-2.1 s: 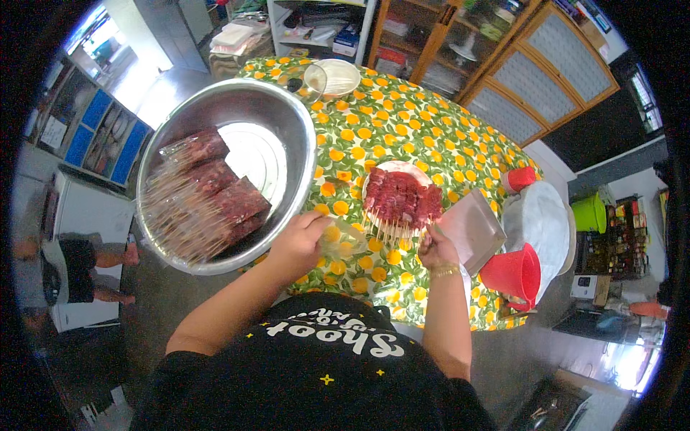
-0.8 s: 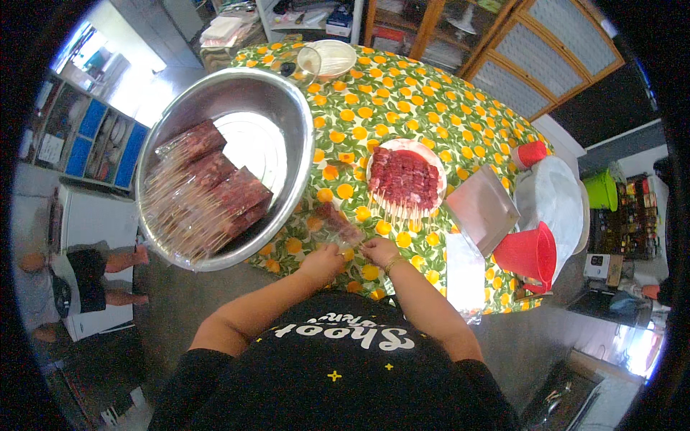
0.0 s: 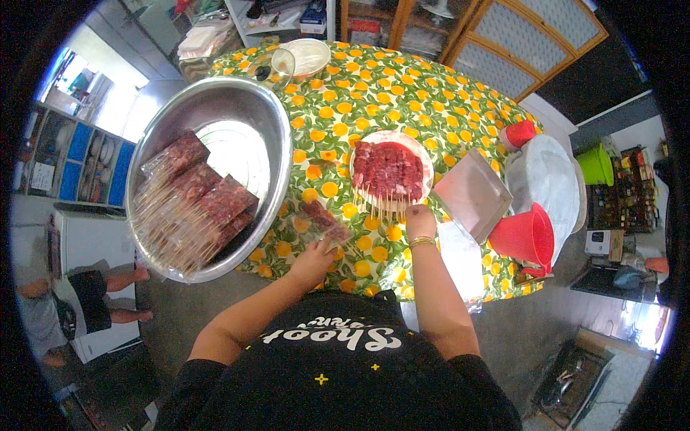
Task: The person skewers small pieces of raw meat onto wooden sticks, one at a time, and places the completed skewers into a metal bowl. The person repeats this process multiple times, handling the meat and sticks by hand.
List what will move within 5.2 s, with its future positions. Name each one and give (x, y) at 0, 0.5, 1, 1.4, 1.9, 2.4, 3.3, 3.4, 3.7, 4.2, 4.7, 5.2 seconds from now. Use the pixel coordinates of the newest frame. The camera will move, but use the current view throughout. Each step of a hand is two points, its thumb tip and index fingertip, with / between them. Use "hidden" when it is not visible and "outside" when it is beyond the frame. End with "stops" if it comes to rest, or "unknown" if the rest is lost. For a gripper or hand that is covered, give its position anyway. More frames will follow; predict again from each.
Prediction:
raw meat skewers: (413, 179) (412, 179) (375, 259) (353, 249) (326, 222) hidden hidden hidden hidden hidden hidden hidden
raw meat skewers: hidden hidden hidden hidden hidden (413, 182) (408, 178) (410, 177) (377, 250) (332, 240) hidden hidden
left hand: (324, 265)/(333, 250) (324, 263)/(335, 250) (326, 252)/(337, 233) (323, 258)/(336, 236) (328, 264)/(338, 243) (332, 260)/(336, 248) (329, 260)/(327, 253) (330, 260)/(327, 252) (329, 258)/(327, 252) (325, 263)/(325, 257) stops
right hand: (408, 207)/(412, 208) (406, 204)/(406, 206) (405, 295)/(401, 294) (379, 281)/(380, 282) (347, 256)/(349, 252) (416, 208)/(422, 208) (394, 202)/(397, 202) (397, 200)/(398, 202) (403, 279)/(400, 280) (361, 269)/(359, 269) (374, 218)/(379, 219) (376, 197)/(382, 198)

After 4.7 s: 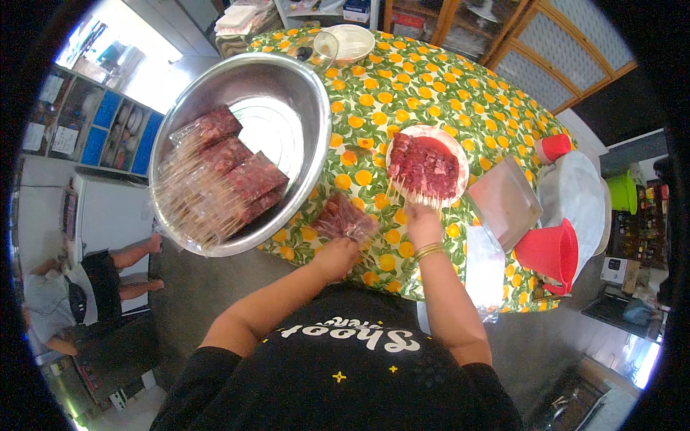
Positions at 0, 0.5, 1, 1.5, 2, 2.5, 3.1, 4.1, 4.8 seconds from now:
clear plastic bag: (344, 220) (343, 219) (344, 219) (344, 219) (345, 218) (344, 220) (344, 220) (332, 240) (351, 234)
raw meat skewer: (414, 172) (414, 170) (405, 255) (355, 219) hidden hidden hidden hidden hidden
raw meat skewer: hidden hidden hidden hidden (406, 164) (393, 254) (353, 217) hidden hidden
left hand: (353, 256)/(350, 251) (355, 253)/(351, 247) (355, 252)/(350, 247) (356, 255)/(350, 249) (356, 255)/(349, 251) (350, 257)/(349, 250) (349, 257)/(348, 250) (324, 252)/(322, 248) (330, 243)/(334, 237)
right hand: (405, 212)/(409, 214) (409, 191)/(415, 193) (423, 286)/(427, 285) (381, 242)/(380, 239) (396, 190)/(403, 191) (423, 286)/(425, 283) (368, 251)/(370, 249) (362, 244)/(357, 244) (375, 225)/(366, 218)

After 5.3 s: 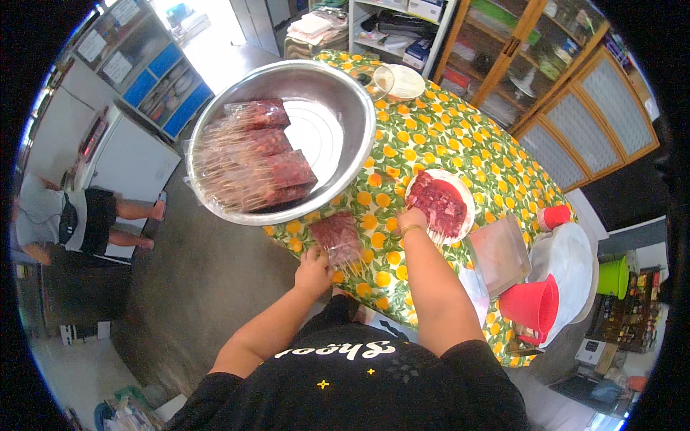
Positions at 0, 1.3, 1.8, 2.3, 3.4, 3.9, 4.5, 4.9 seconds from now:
clear plastic bag: (337, 239) (338, 241) (339, 242) (356, 296) (374, 284) (376, 292) (367, 267) (382, 270)
raw meat skewer: (418, 189) (341, 238) hidden hidden hidden hidden hidden hidden
left hand: (330, 268)/(326, 259) (334, 277)/(330, 275) (335, 273)/(330, 272) (337, 286)/(340, 287) (359, 272)/(348, 266) (355, 281)/(352, 275) (330, 266)/(332, 237) (373, 286)/(380, 253)
right hand: (397, 211)/(403, 217) (350, 273)/(355, 271) (363, 253)/(367, 248) (378, 292)/(379, 293) (401, 277)/(398, 270) (409, 281)/(408, 273) (373, 265)/(377, 258) (400, 265)/(397, 246)

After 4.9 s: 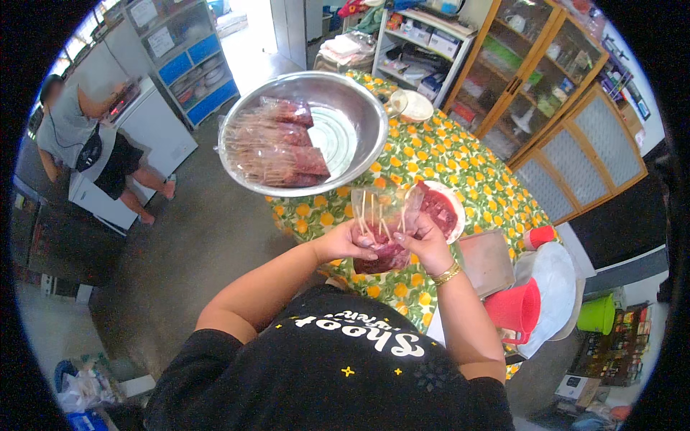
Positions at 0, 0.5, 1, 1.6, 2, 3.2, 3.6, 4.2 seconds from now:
clear plastic bag: (383, 232) (413, 235) (345, 193) (285, 137) (299, 148) (295, 132) stops
left hand: (370, 259)/(380, 232) (387, 252)/(411, 225) (330, 177)/(341, 164) (220, 155)/(225, 159) (218, 186)/(222, 189) (312, 159)/(310, 169) (362, 211)/(358, 218) (390, 246)/(386, 252)
right hand: (397, 236)/(396, 219) (483, 204)/(471, 186) (347, 197)/(341, 178) (308, 138)/(299, 128) (320, 138)/(317, 131) (438, 318)/(444, 327) (435, 358)/(429, 365) (436, 348)/(439, 343)

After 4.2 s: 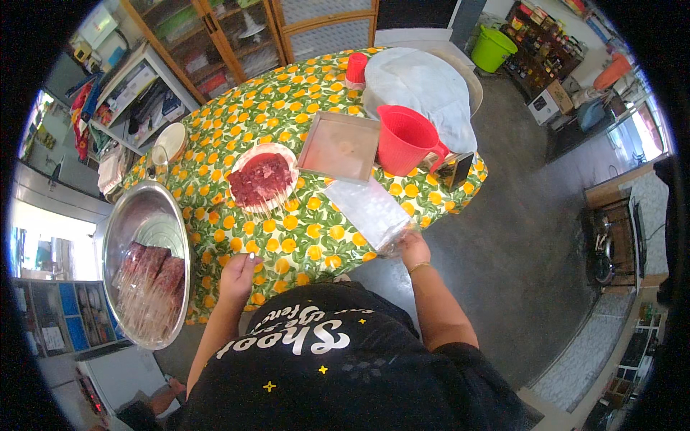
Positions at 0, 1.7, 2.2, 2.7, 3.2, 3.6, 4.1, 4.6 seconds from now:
clear plastic bag: hidden (392, 219) (391, 221) (411, 207) (413, 209) (323, 236) (312, 258) (313, 264)
left hand: (252, 257)/(258, 261) (357, 239)/(356, 201) (284, 261)/(288, 262) (278, 262)/(284, 264) (331, 249)/(337, 239) (300, 246)/(302, 243) (289, 269)/(290, 262) (315, 282)/(301, 277)
right hand: (402, 239)/(399, 233) (411, 183)/(412, 182) (415, 209)/(419, 213) (439, 199)/(441, 197) (459, 200)/(455, 193) (409, 299)/(417, 314) (388, 296)/(388, 319) (315, 270)/(311, 252)

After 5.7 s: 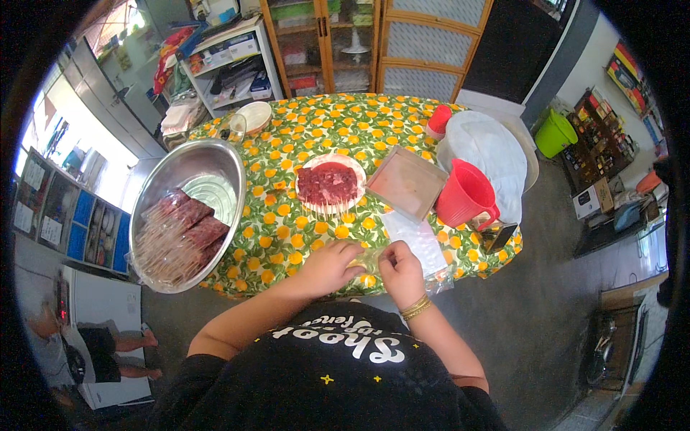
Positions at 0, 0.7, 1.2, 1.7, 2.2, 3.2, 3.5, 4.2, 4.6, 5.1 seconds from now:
clear plastic bag: (369, 262) (362, 258) (346, 245) (354, 269) (353, 255) (360, 239) (340, 247) (288, 240) (265, 226) (260, 214)
left hand: (358, 260)/(359, 248) (348, 259)/(349, 252) (338, 232)/(336, 229) (337, 253)/(340, 248) (342, 261)/(345, 251) (339, 261)/(349, 244) (331, 259)/(338, 233) (265, 250)/(273, 227) (248, 234)/(256, 215) (243, 224)/(249, 206)
right hand: (380, 261)/(385, 255) (374, 253)/(378, 240) (360, 262)/(362, 256) (370, 262)/(373, 274) (359, 261)/(367, 254) (381, 253)/(371, 238) (365, 265)/(350, 240) (352, 215)/(359, 215) (361, 221)/(362, 224) (365, 211)/(369, 211)

